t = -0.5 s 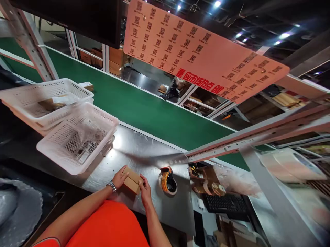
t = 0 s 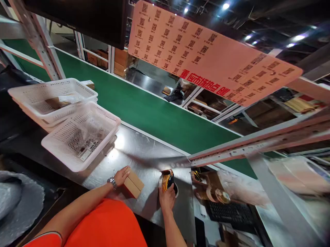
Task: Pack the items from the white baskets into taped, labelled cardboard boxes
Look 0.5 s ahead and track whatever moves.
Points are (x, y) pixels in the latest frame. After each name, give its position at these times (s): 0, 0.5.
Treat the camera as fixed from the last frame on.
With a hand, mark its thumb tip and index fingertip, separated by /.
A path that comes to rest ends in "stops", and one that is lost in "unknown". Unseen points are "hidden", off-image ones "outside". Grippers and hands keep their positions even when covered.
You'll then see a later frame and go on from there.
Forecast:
yellow tape dispenser: (168, 183) (152, 184)
right hand: (163, 185)/(173, 184) (159, 180)/(155, 175)

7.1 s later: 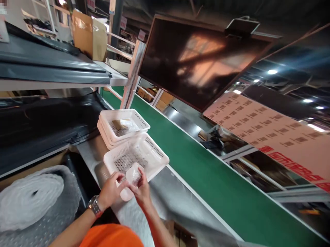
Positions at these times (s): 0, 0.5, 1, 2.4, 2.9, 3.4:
clear bubble wrap pouch: (132, 176) (109, 167) (109, 166) (158, 227) (154, 220) (156, 229)
left hand: (126, 180)/(124, 177) (102, 164)/(102, 169) (104, 165)/(104, 169) (163, 223)/(161, 226) (155, 229)/(154, 235) (157, 230)/(155, 237)
right hand: (126, 184)/(137, 167) (131, 178)/(129, 165) (132, 182)/(129, 174) (153, 230)/(153, 215) unknown

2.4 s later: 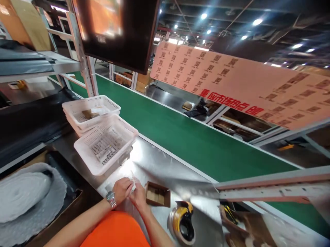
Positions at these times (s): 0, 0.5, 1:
left hand: (132, 182)/(133, 186) (132, 190)/(133, 194) (134, 190)/(133, 196)

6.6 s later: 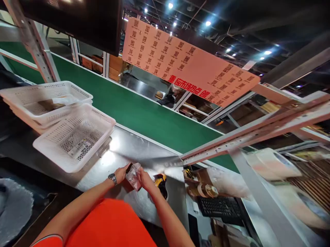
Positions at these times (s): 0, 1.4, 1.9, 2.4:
clear bubble wrap pouch: (134, 176) hidden (124, 183) (122, 180)
left hand: (126, 172)/(131, 164) (116, 175)/(122, 168) (117, 179)/(122, 172) unknown
right hand: (137, 174)/(136, 174) (121, 183)/(118, 175) (130, 196)/(127, 191) (123, 184)/(120, 186)

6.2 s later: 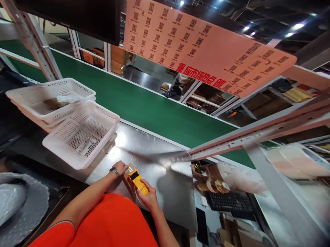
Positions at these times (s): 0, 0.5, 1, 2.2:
small brown cardboard box: (129, 178) (129, 177) (129, 176) (120, 182)
yellow tape dispenser: (139, 184) (147, 201) (148, 200) (128, 181)
right hand: (137, 190)/(138, 182) (146, 210)/(145, 198) (147, 208)/(145, 196) (130, 187)/(127, 177)

